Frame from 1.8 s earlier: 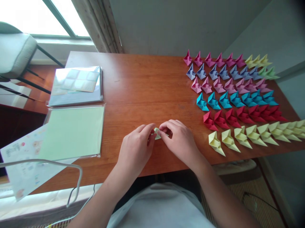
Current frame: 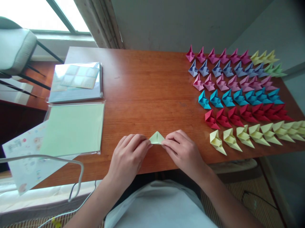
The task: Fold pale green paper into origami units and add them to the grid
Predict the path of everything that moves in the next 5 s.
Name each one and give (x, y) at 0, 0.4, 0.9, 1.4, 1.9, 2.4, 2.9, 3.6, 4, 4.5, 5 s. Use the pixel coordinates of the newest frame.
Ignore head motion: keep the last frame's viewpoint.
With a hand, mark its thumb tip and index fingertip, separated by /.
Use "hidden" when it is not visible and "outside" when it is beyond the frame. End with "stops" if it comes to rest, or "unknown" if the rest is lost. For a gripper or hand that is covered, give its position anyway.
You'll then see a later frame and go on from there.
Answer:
left hand: (149, 145)/(150, 145) (148, 144)/(148, 146) (147, 144)/(148, 144) (148, 143)/(148, 143) (152, 145)/(156, 141) (153, 143)/(157, 141) (153, 138)/(156, 134) (153, 135)/(157, 132) stops
right hand: (165, 144)/(161, 147) (164, 143)/(161, 146) (165, 143)/(161, 146) (164, 143)/(162, 145) (165, 143)/(161, 145) (164, 142)/(161, 143) (162, 136)/(161, 137) (161, 132)/(160, 136) (161, 132)/(160, 136) (160, 131)/(159, 134) (159, 130)/(156, 131)

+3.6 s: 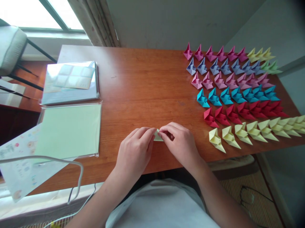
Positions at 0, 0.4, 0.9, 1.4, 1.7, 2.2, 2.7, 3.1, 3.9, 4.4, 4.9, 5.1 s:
left hand: (153, 135)/(156, 132) (152, 135)/(157, 132) (153, 134)/(156, 132) (153, 134)/(157, 131) (152, 134)/(156, 131) (164, 158)/(164, 143) (173, 165)/(164, 143) (176, 168)/(165, 142) (160, 164)/(159, 146) (175, 165)/(164, 140) (181, 172)/(166, 141) (180, 171)/(166, 140)
right hand: (160, 132)/(159, 136) (160, 132)/(159, 135) (160, 131)/(158, 134) (158, 130)/(155, 131) (158, 129)/(155, 131) (157, 130)/(156, 132) (157, 131)/(157, 132) (157, 131)/(156, 132) (157, 130)/(156, 132) stops

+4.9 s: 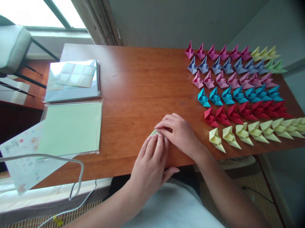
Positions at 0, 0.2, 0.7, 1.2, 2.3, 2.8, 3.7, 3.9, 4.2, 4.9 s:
pale green folded origami paper: (155, 132) (157, 132) (157, 133) (158, 133) (158, 132) (165, 134) (164, 136) (163, 133) (165, 131) (169, 134)
left hand: (180, 170)/(166, 139) (179, 170)/(166, 139) (170, 165)/(164, 140) (162, 164)/(158, 140) (153, 135)/(156, 133) (161, 140)/(162, 135) (162, 134)/(162, 140) (160, 132)/(161, 137) (160, 134)/(164, 132) (164, 142)/(167, 129)
right hand: (157, 128)/(156, 131) (162, 128)/(156, 129) (172, 148)/(165, 137) (174, 148)/(166, 137) (169, 137)/(166, 137) (175, 135)/(172, 137) (173, 132)/(167, 133) (168, 136)/(162, 131) (169, 134)/(165, 131) (171, 137)/(167, 130)

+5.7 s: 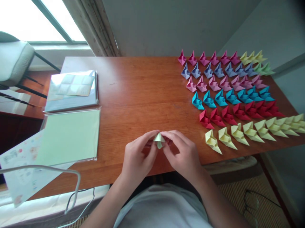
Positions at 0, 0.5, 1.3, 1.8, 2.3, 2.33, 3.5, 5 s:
pale green folded origami paper: (159, 139) (166, 139) (165, 137) (162, 139) (158, 140) (158, 140) (163, 140) (157, 142)
left hand: (157, 142)/(160, 135) (162, 146)/(159, 135) (163, 147)/(164, 138) (158, 146)/(162, 136) (160, 145)/(158, 140) (160, 145)/(157, 139) (165, 145)/(163, 148) (159, 141)/(160, 148)
right hand: (165, 143)/(160, 136) (168, 141)/(163, 137) (170, 139)/(164, 137) (168, 143)/(160, 137) (167, 144)/(159, 140) (167, 144)/(160, 139) (164, 140)/(164, 143) (160, 139)/(159, 142)

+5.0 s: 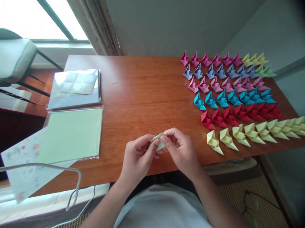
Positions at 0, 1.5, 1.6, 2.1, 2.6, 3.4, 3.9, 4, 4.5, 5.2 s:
left hand: (162, 141)/(162, 148) (156, 144)/(163, 140) (156, 144)/(162, 140) (156, 145)/(162, 141) (158, 139)/(160, 140) (156, 139)/(158, 138) (156, 136)/(158, 137) (155, 136)/(157, 136) (157, 140)/(159, 141) (157, 139)/(158, 140)
right hand: (163, 138)/(162, 141) (163, 135)/(160, 135) (164, 139)/(161, 140) (162, 143)/(161, 144) (164, 138)/(162, 139) (164, 136)/(160, 134) (163, 134)/(161, 135) (162, 134)/(162, 135) (167, 139)/(164, 140) (167, 137)/(165, 139)

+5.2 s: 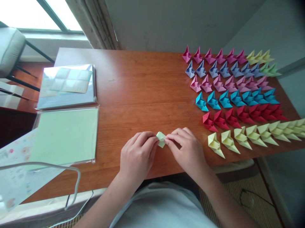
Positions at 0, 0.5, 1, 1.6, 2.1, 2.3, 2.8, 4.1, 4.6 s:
pale green folded origami paper: (161, 139) (161, 139) (161, 139) (161, 139) (161, 140) (160, 140) (164, 143) (167, 145) (168, 147)
left hand: (157, 141)/(158, 142) (157, 139)/(158, 137) (157, 140)/(157, 141) (156, 137)/(158, 133) (156, 137)/(160, 134) (154, 140)/(157, 138) (166, 146)/(164, 146) (167, 148)/(165, 150) (170, 149)/(167, 151)

